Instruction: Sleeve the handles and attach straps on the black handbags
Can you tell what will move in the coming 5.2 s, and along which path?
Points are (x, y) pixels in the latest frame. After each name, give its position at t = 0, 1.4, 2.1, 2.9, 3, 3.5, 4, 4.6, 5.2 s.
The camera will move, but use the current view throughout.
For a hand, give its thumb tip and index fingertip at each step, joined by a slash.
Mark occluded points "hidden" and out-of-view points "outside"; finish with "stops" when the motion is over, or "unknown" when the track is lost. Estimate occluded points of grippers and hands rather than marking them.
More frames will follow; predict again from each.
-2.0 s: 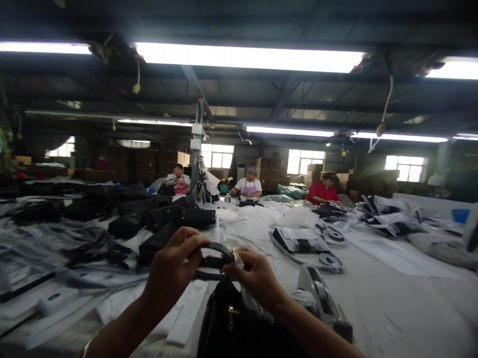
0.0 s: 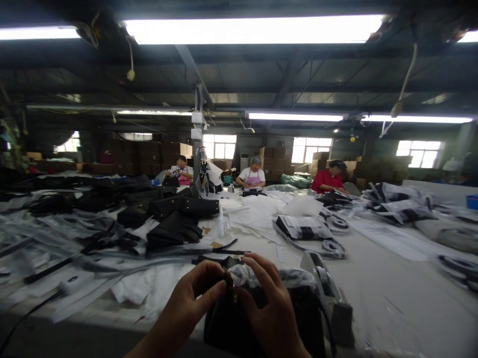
black handbag: (261, 320) (253, 319) (248, 318) (256, 326) (257, 327) (256, 332) (258, 326) (257, 335) (255, 335)
black buckle strap in clear plastic sleeve: (240, 272) (232, 270) (234, 234) (253, 241) (252, 242) (250, 242) (250, 250) (248, 249) (247, 247)
left hand: (228, 281)/(225, 276) (215, 318)/(217, 291) (240, 249)/(241, 236) (251, 256)/(250, 242) (252, 257)/(251, 244) (251, 257)/(251, 245) (248, 263)/(247, 249) (250, 260)/(249, 252) (247, 259)/(245, 249)
right hand: (241, 283)/(241, 260) (233, 287)/(226, 267) (241, 236)/(236, 228) (262, 238)/(257, 240) (261, 241)/(255, 247) (260, 247)/(253, 236) (270, 232)/(265, 223) (259, 251)/(257, 267) (258, 250)/(252, 251)

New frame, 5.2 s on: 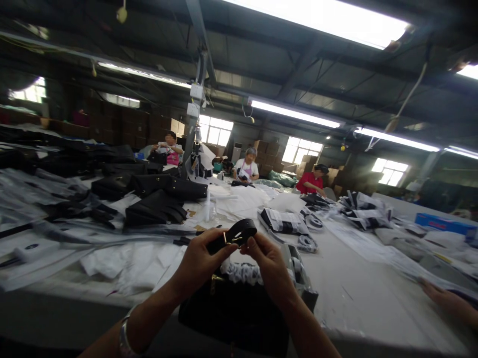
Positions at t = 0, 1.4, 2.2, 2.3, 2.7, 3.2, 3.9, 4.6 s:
black handbag: (236, 316) (222, 300) (238, 284) (238, 283) (245, 294) (236, 303) (236, 311) (230, 317)
black buckle strap in clear plastic sleeve: (238, 234) (237, 246) (237, 238) (238, 238) (241, 233) (243, 238) (238, 242) (236, 239)
left hand: (236, 246)/(235, 235) (208, 257)/(212, 232) (210, 251)/(212, 233) (210, 252)/(212, 234) (238, 241)/(240, 228) (244, 245)/(246, 242) (243, 257)/(239, 246) (240, 252)/(238, 247)
right hand: (249, 238)/(241, 239) (248, 244)/(250, 238) (247, 244)/(250, 232) (246, 244)/(250, 232) (247, 243)/(247, 225) (256, 239)/(252, 228) (249, 250)/(245, 239) (244, 249)/(239, 239)

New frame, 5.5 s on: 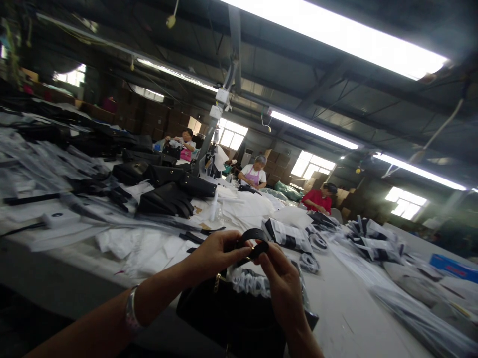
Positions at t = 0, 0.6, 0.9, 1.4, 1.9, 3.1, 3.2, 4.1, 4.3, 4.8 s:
black handbag: (236, 320) (236, 319) (236, 321) (234, 320) (232, 305) (240, 302) (240, 302) (253, 295) (253, 299) (251, 301)
black buckle strap in clear plastic sleeve: (252, 243) (250, 246) (246, 246) (242, 248) (239, 254) (223, 241) (225, 237) (260, 239) (261, 238) (263, 233)
left hand: (255, 250)/(255, 251) (258, 257)/(254, 253) (255, 259)/(250, 259) (249, 258)/(249, 255) (233, 254)/(243, 249) (184, 252)/(175, 258) (184, 250)/(179, 254) (241, 248)/(235, 248) (246, 252)/(243, 246) (242, 248)/(243, 230)
right hand: (261, 254)/(254, 244) (258, 260)/(256, 247) (256, 261)/(252, 251) (252, 263)/(250, 252) (248, 257)/(242, 251) (246, 235)/(242, 236) (250, 231)/(245, 230) (277, 224)/(286, 238) (275, 222)/(285, 240) (277, 242)/(269, 253)

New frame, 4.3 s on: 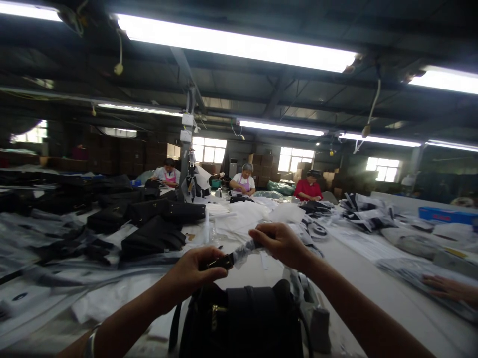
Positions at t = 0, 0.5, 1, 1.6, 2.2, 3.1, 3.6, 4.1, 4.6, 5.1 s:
black handbag: (243, 323) (239, 327) (235, 336) (237, 337) (254, 305) (261, 285) (265, 295) (260, 299) (256, 306) (248, 320)
black buckle strap in clear plastic sleeve: (241, 253) (243, 246) (251, 255) (243, 249) (246, 235) (253, 228) (248, 232) (247, 238) (245, 238) (246, 247)
left hand: (229, 272)/(228, 266) (223, 270)/(225, 249) (227, 285)/(230, 257) (224, 268)/(227, 255) (247, 236)/(246, 242) (254, 232)/(253, 242) (248, 246)/(245, 244) (236, 260)/(234, 246) (229, 265)/(230, 260) (210, 289)/(212, 267)
right hand: (249, 232)/(264, 247) (251, 254)/(249, 267) (244, 261)/(228, 260) (210, 287)/(210, 268) (217, 262)/(210, 257) (236, 250)/(217, 258) (224, 260)/(208, 271) (218, 267)/(208, 264) (226, 274)/(239, 250) (243, 248)/(236, 244)

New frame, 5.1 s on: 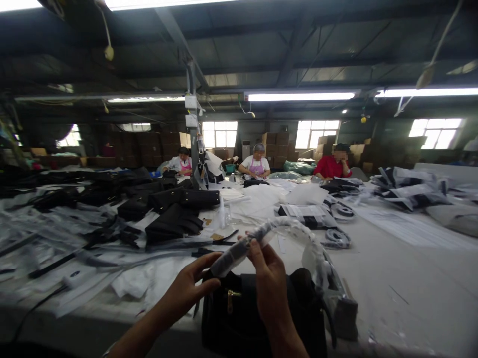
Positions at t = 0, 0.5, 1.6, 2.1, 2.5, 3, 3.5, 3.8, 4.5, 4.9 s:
black buckle strap in clear plastic sleeve: (258, 237) (263, 251) (261, 234) (267, 248) (270, 250) (273, 258) (273, 258) (272, 259) stops
left hand: (221, 279)/(224, 256) (226, 285)/(230, 275) (221, 286)/(227, 282) (227, 285)/(231, 282) (231, 286)/(234, 286) stops
right hand: (254, 240)/(246, 234) (220, 317)/(226, 304) (235, 300)/(235, 297) (236, 299)/(240, 289) (237, 295)/(240, 284) (237, 292)/(241, 285) (236, 293)/(241, 292) (234, 293)/(241, 292) (233, 294)/(240, 293) (234, 294)/(240, 297)

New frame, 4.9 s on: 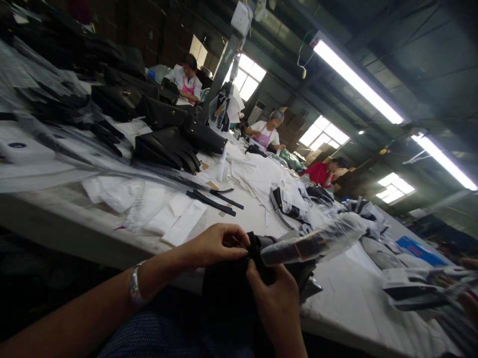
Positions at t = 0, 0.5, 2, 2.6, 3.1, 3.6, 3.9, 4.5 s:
black handbag: (255, 278) (259, 276) (282, 276) (274, 246) (269, 241) (276, 245) stops
black buckle strap in clear plastic sleeve: (300, 249) (302, 242) (284, 187) (282, 203) (275, 202) (281, 207) (282, 206) (294, 210)
small translucent white sleeve: hidden hidden (200, 237) (200, 237) (194, 224) (204, 242) (206, 283) (187, 309)
left hand: (249, 254)/(249, 248) (247, 249)/(250, 243) (327, 210)/(304, 216) (216, 206)/(211, 201) (188, 217)/(188, 208) (205, 231)/(200, 231) (218, 256)/(215, 243) (205, 271)/(197, 266)
right hand: (251, 260)/(250, 262) (264, 269)/(262, 260) (329, 227)/(317, 219) (280, 272)/(264, 263) (229, 253)/(220, 242) (229, 255)/(214, 253) (229, 258)/(214, 257) (236, 260)/(221, 256)

